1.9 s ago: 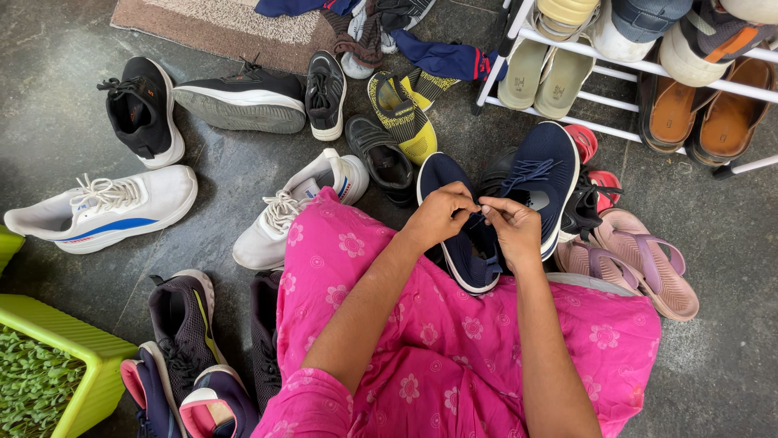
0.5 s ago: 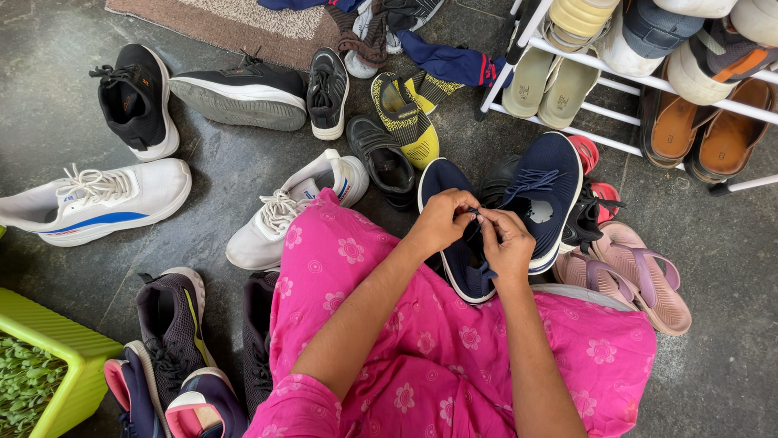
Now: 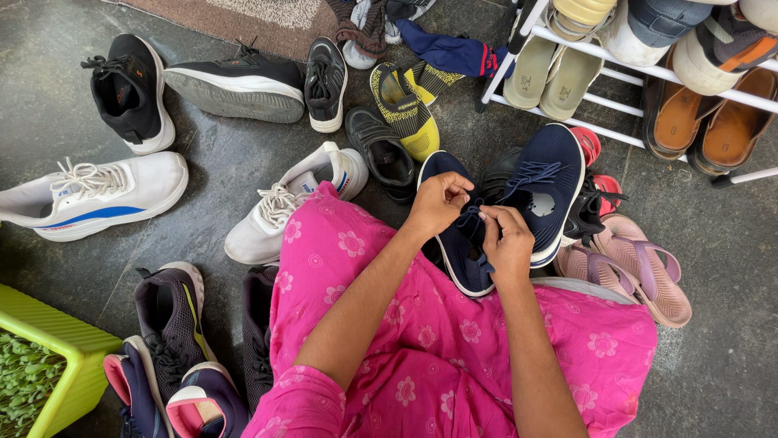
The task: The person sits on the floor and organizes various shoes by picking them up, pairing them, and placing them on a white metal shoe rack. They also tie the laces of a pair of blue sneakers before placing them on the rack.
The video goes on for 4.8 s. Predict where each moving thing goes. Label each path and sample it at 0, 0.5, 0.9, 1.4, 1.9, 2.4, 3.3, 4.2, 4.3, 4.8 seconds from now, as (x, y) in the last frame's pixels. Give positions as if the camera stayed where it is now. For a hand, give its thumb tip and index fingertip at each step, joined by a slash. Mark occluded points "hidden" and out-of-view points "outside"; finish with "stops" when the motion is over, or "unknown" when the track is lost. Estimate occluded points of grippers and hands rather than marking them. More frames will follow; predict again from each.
left hand: (466, 199)/(471, 189) (468, 206)/(474, 194) (452, 182)/(463, 169) (465, 212)/(456, 209) (467, 206)/(465, 207) (469, 213)/(471, 207) (473, 195)/(488, 197) (466, 208)/(465, 206) stops
right hand: (486, 213)/(484, 207) (485, 211)/(502, 191) (497, 212)/(505, 191) (490, 210)/(491, 217) (520, 205)/(508, 214) (514, 204)/(503, 201) (470, 218)/(469, 203) (484, 218)/(483, 211) (484, 215)/(482, 208) (481, 207)/(479, 200)

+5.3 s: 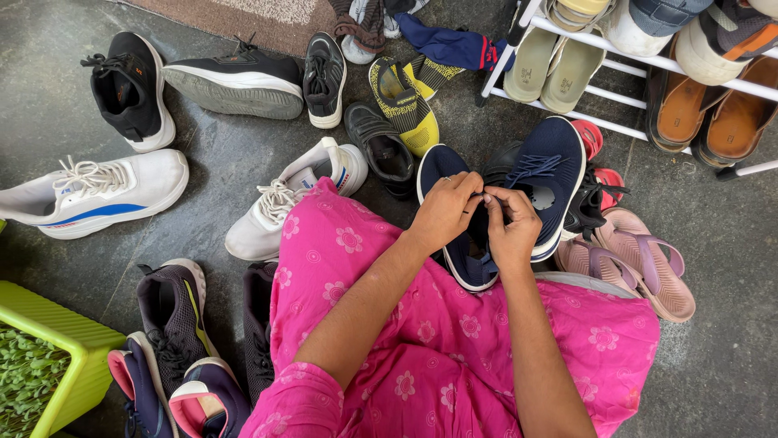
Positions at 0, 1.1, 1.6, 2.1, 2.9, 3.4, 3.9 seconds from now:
left hand: (478, 198)/(476, 190) (474, 195)/(471, 196) (472, 199)/(474, 199) (468, 195)/(471, 201) (458, 202)/(462, 201) (456, 199)/(457, 199) (465, 208)/(467, 207)
right hand: (489, 197)/(488, 191) (476, 207)/(482, 197) (485, 204)/(492, 190) (494, 197)/(492, 187) (481, 203)/(482, 197) stops

